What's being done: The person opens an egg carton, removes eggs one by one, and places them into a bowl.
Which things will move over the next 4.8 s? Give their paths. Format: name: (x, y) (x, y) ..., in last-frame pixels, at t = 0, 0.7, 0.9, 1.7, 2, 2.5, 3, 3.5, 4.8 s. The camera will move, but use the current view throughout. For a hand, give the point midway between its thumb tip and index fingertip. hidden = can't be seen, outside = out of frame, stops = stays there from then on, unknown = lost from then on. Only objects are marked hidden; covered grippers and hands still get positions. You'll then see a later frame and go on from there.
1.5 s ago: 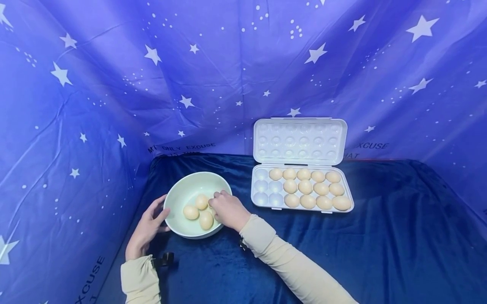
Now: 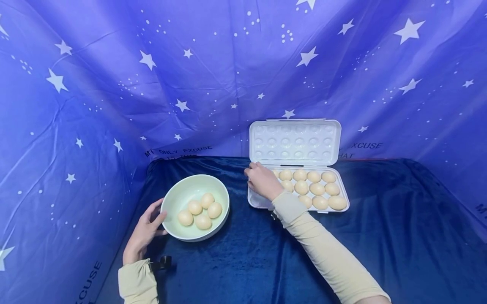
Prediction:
beige egg: hidden (271, 174) (271, 174) (270, 173) (270, 173) (257, 176) (236, 185) (220, 196) (216, 206)
right hand: (254, 180) (276, 179) (276, 178) (275, 177) (274, 178) (259, 179) (237, 187) (222, 198) (221, 206)

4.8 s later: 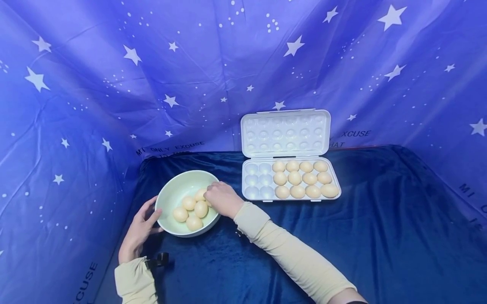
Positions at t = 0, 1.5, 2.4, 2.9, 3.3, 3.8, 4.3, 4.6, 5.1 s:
beige egg: (280, 178) (279, 178) (278, 177) (271, 167) (248, 171) (225, 183) (212, 196) (212, 200) (212, 203)
right hand: (216, 200) (285, 179) (284, 177) (274, 167) (251, 173) (227, 186) (215, 198) (215, 201) (215, 205)

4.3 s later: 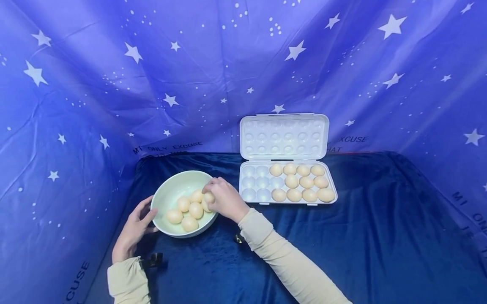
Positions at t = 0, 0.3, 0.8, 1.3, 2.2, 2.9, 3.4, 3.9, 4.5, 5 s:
beige egg: (208, 197) (208, 201) (209, 204) (208, 205) (204, 214) stops
beige egg: (276, 170) (276, 170) (276, 170) (276, 170) hidden (275, 169) (275, 170) (274, 169) (262, 165) (231, 176)
right hand: (212, 199) (211, 202) (212, 206) (210, 199) (255, 168) (279, 170) (281, 170) (280, 169) (266, 165) (235, 178)

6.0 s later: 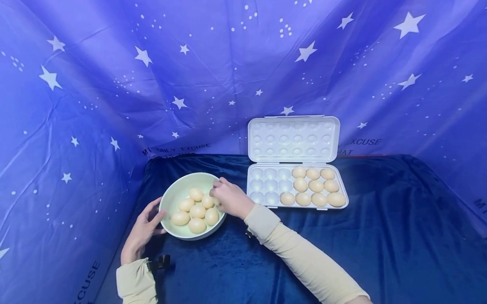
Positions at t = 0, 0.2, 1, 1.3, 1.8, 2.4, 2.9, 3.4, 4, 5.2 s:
right hand: (222, 203) (222, 204) (219, 200) (221, 194) (252, 184) (297, 177) (305, 174) (304, 173) (303, 170) (296, 164)

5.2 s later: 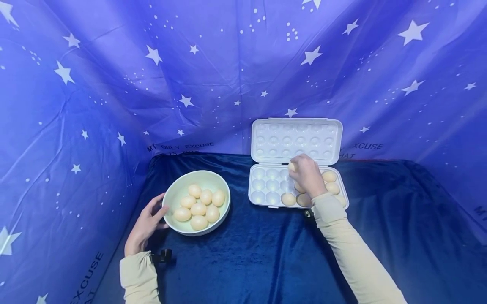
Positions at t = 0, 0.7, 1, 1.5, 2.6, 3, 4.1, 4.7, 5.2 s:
beige egg: (294, 167) (249, 175) (232, 182) (219, 194) (215, 195) (215, 192) stops
right hand: (298, 166) (254, 175) (237, 182) (223, 196) (220, 201) (225, 195) (277, 191) (293, 199) (293, 200)

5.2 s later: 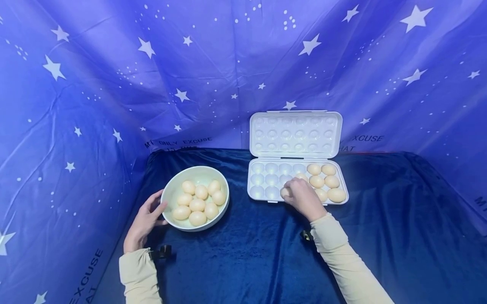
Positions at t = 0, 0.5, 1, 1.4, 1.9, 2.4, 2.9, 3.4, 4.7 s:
beige egg: (286, 193) (287, 186) (268, 182) (247, 184) (222, 195) (216, 202) (214, 201) stops
right hand: (292, 194) (292, 185) (271, 182) (250, 185) (225, 197) (220, 206) (219, 204) (217, 200) (246, 188)

